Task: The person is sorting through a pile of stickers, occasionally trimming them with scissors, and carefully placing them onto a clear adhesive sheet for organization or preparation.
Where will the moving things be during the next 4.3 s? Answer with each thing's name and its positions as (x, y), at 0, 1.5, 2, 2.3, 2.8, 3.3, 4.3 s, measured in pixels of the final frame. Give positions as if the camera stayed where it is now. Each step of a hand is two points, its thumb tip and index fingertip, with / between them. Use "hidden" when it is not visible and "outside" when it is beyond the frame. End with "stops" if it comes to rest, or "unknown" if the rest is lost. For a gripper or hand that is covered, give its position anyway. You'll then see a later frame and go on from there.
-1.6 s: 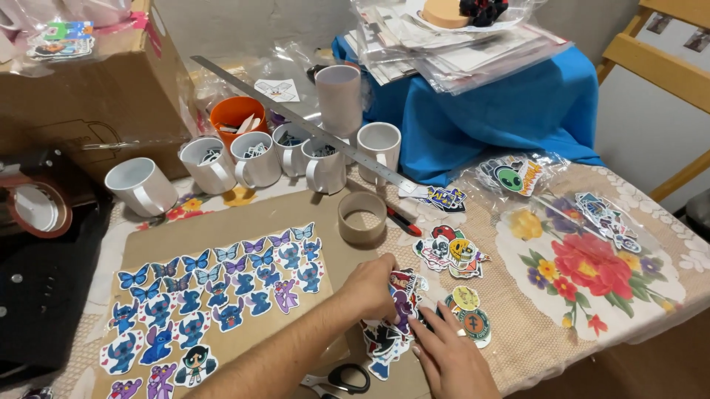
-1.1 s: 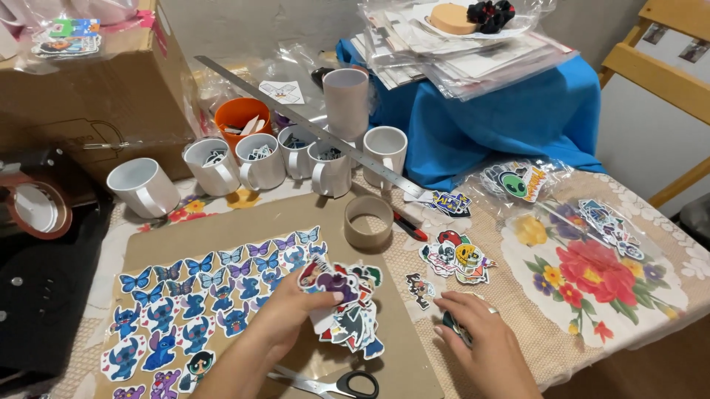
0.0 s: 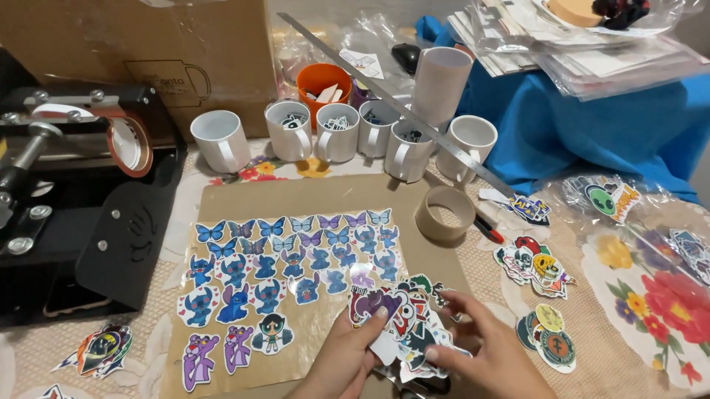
bunch of assorted stickers: (397, 319) (383, 300) (382, 300) (385, 299) (385, 299) (337, 286) (215, 333)
Bugs Bunny sticker: hidden (422, 297) (443, 293) (456, 290) (478, 286) (420, 296) (299, 317)
pink lips sticker: (384, 348) (376, 376) stops
left hand: (386, 308)/(383, 293) (377, 309)/(374, 286) (379, 317)/(368, 293) (380, 317)/(371, 292) (382, 317)/(371, 292) (330, 317)/(325, 273) (212, 364)/(215, 326)
right hand: (425, 352)/(439, 299) (423, 325)/(426, 290) (464, 291)/(457, 276) (484, 302)/(477, 282) (490, 286)/(480, 280) (387, 306)/(388, 295) (317, 315)/(315, 294)

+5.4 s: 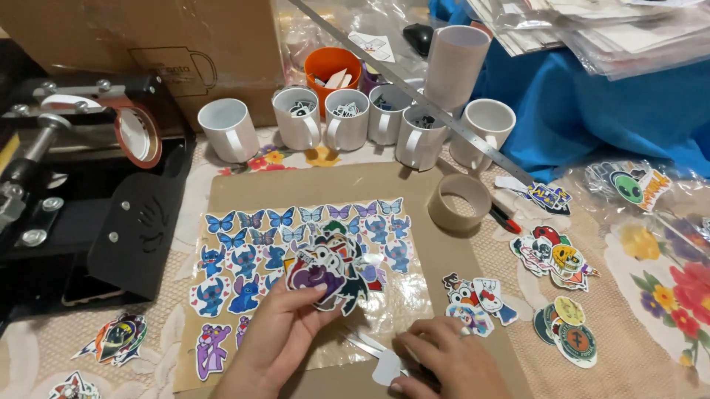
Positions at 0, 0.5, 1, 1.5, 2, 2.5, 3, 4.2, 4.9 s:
bunch of assorted stickers: (326, 269) (330, 281) (334, 286) (333, 281) (273, 254) (254, 249) (284, 261) (478, 293) (504, 286)
pink lips sticker: (387, 368) (458, 325) (464, 332) stops
brown Tasmanian Devil sticker: hidden hidden (460, 288) (460, 288) (463, 288) (424, 297) (354, 303) stops
left hand: (325, 289)/(322, 268) (328, 299)/(324, 274) (332, 300)/(328, 279) (331, 300)/(327, 276) (271, 276)/(267, 263) (253, 272)/(253, 253) (282, 274)/(284, 258) (434, 296)/(442, 278) (476, 271)/(485, 254)
right hand: (391, 381)/(397, 336) (458, 341)/(463, 333) (487, 335)/(500, 281) (483, 315)/(482, 286) (463, 294)/(445, 275) (435, 286)/(443, 284) (365, 287)/(369, 273) (471, 287)/(474, 277) (492, 282)/(486, 274)

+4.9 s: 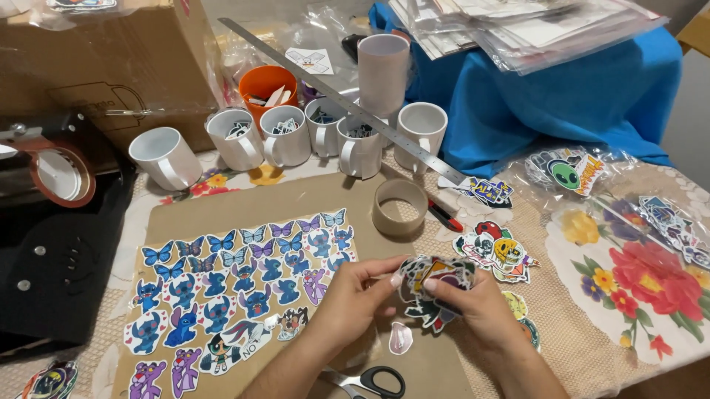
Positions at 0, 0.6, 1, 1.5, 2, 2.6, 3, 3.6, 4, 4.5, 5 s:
bunch of assorted stickers: (435, 288) (410, 320) (448, 224) (525, 216) (534, 221) (526, 229) (523, 229) (520, 232) (516, 232) (507, 234) (504, 235)
green Powerpuff Girl sticker: hidden (363, 325) (260, 358) stops
red Elmo sticker: hidden hidden hidden hidden hidden (443, 251) (443, 251) (443, 251) (443, 251) (430, 259) (402, 259)
Daffy Duck sticker: (441, 311) (441, 311) (441, 311) (441, 311) (441, 311) (441, 311) (427, 294) (405, 266) (421, 307) (415, 303) (415, 303)
left hand: (401, 277)/(413, 258) (357, 333)/(356, 323) (252, 355)/(247, 351) (443, 322)/(451, 290) (440, 303)/(451, 285) (405, 309)/(413, 265) (437, 324)/(451, 305) (395, 262)/(406, 252) (408, 306)/(417, 285) (414, 283)/(425, 245) (382, 274)/(401, 260)
right hand: (425, 284)/(423, 277) (401, 322)/(404, 310) (439, 232)/(438, 221) (525, 227)/(514, 211) (537, 226)/(526, 210) (530, 234)/(519, 216) (526, 235)/(513, 219) (524, 236)/(511, 220) (518, 239)/(503, 225) (507, 242)/(494, 229) (504, 242)/(492, 230)

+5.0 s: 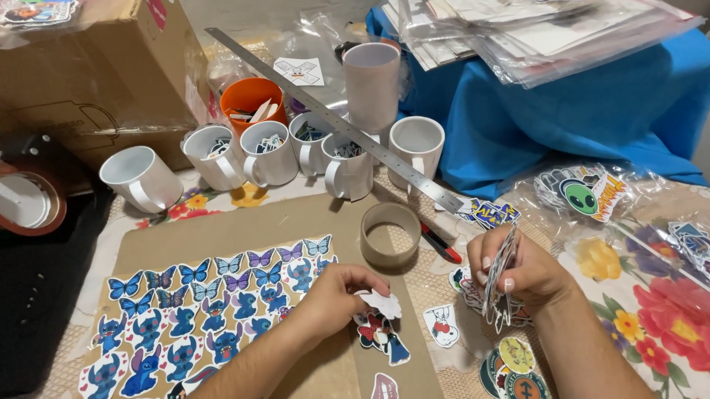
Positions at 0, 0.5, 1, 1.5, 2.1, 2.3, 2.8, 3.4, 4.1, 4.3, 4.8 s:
bunch of assorted stickers: (500, 277) (495, 283) (457, 291) (447, 284) (448, 279) (453, 282) (431, 288) (431, 286) (437, 282) (435, 283) (445, 303)
red Elmo sticker: (380, 303) (407, 293) (416, 312) (416, 312) (416, 312) (416, 312) hidden hidden hidden hidden hidden
Minnie Mouse sticker: hidden hidden (399, 294) (395, 322) stops
black-haired cartoon girl sticker: hidden hidden hidden hidden hidden hidden hidden hidden hidden (393, 292) (378, 293)
left hand: (366, 309)/(387, 294) (395, 290)/(394, 284) (393, 281)/(394, 280) (402, 294)/(413, 255) (388, 293)/(393, 296) (391, 314)/(390, 324) (400, 300)/(407, 286) (392, 297)/(390, 291) (381, 285)/(392, 270) (384, 295)/(387, 275) (362, 301)/(363, 283)
right hand: (500, 286)/(486, 269) (496, 298)/(478, 282) (444, 304)/(412, 283) (440, 286)/(443, 261) (435, 281)/(441, 257) (447, 285)/(427, 260) (421, 292)/(416, 278) (419, 287)/(421, 283) (427, 283)/(426, 275) (425, 284)/(424, 277) (442, 311)/(411, 293)

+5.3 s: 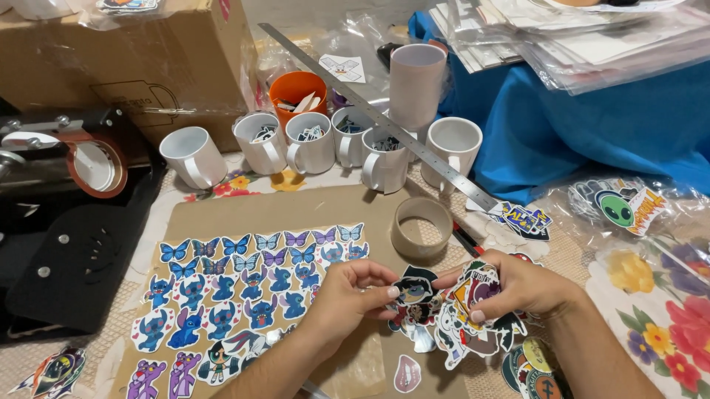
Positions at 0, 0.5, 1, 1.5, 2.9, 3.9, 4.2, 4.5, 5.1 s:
bunch of assorted stickers: (472, 310) (482, 304) (484, 300) (476, 317) (486, 270) (476, 276) (475, 282) (471, 282) (482, 266)
black-haired cartoon girl sticker: (410, 290) (262, 336) (253, 367) hidden hidden hidden hidden hidden (333, 344)
black cartoon sticker: (419, 277) (429, 282) (435, 284) (420, 298) (433, 325) stops
orange and purple cartoon sticker: hidden hidden hidden hidden (419, 285) (420, 309) stops
left hand: (398, 294)/(399, 283) (263, 323)/(262, 313) (269, 355)/(265, 350) (366, 323)/(356, 287) (406, 284)/(414, 278) (404, 307)/(418, 270) (347, 337)/(369, 311) (405, 311)/(399, 274) (366, 286)/(376, 288)
right hand: (472, 317)/(435, 287) (481, 309)/(450, 283) (480, 304)/(456, 281) (476, 321)/(441, 297) (478, 271)/(469, 241) (468, 276)/(465, 259) (463, 282)/(463, 258) (458, 282)/(456, 263) (475, 260)/(478, 233)

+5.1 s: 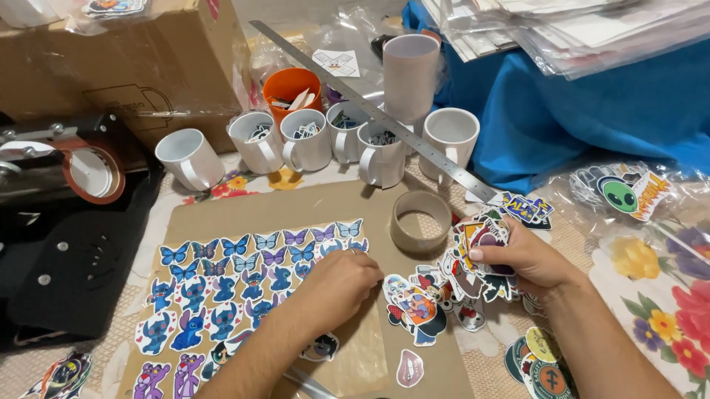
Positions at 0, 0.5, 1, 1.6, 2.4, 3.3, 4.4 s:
bunch of assorted stickers: (479, 260) (479, 259) (476, 260) (472, 264) (466, 271) (461, 272) (470, 260)
Pink Panther sticker: hidden hidden (345, 301) (335, 300) (320, 299) stops
brown and white cartoon sticker: hidden hidden hidden hidden hidden (442, 292) (412, 302)
left hand: (362, 285)/(372, 286) (340, 300)/(344, 305) (339, 298)/(356, 295) (379, 329)/(371, 280) (414, 279)/(419, 267) (411, 276)/(416, 256) (405, 287)/(399, 266)
right hand: (471, 255)/(474, 227) (471, 255)/(474, 223) (467, 256)/(475, 234) (461, 264)/(456, 246) (453, 274)/(444, 252) (447, 271)/(442, 254) (456, 261)/(446, 254)

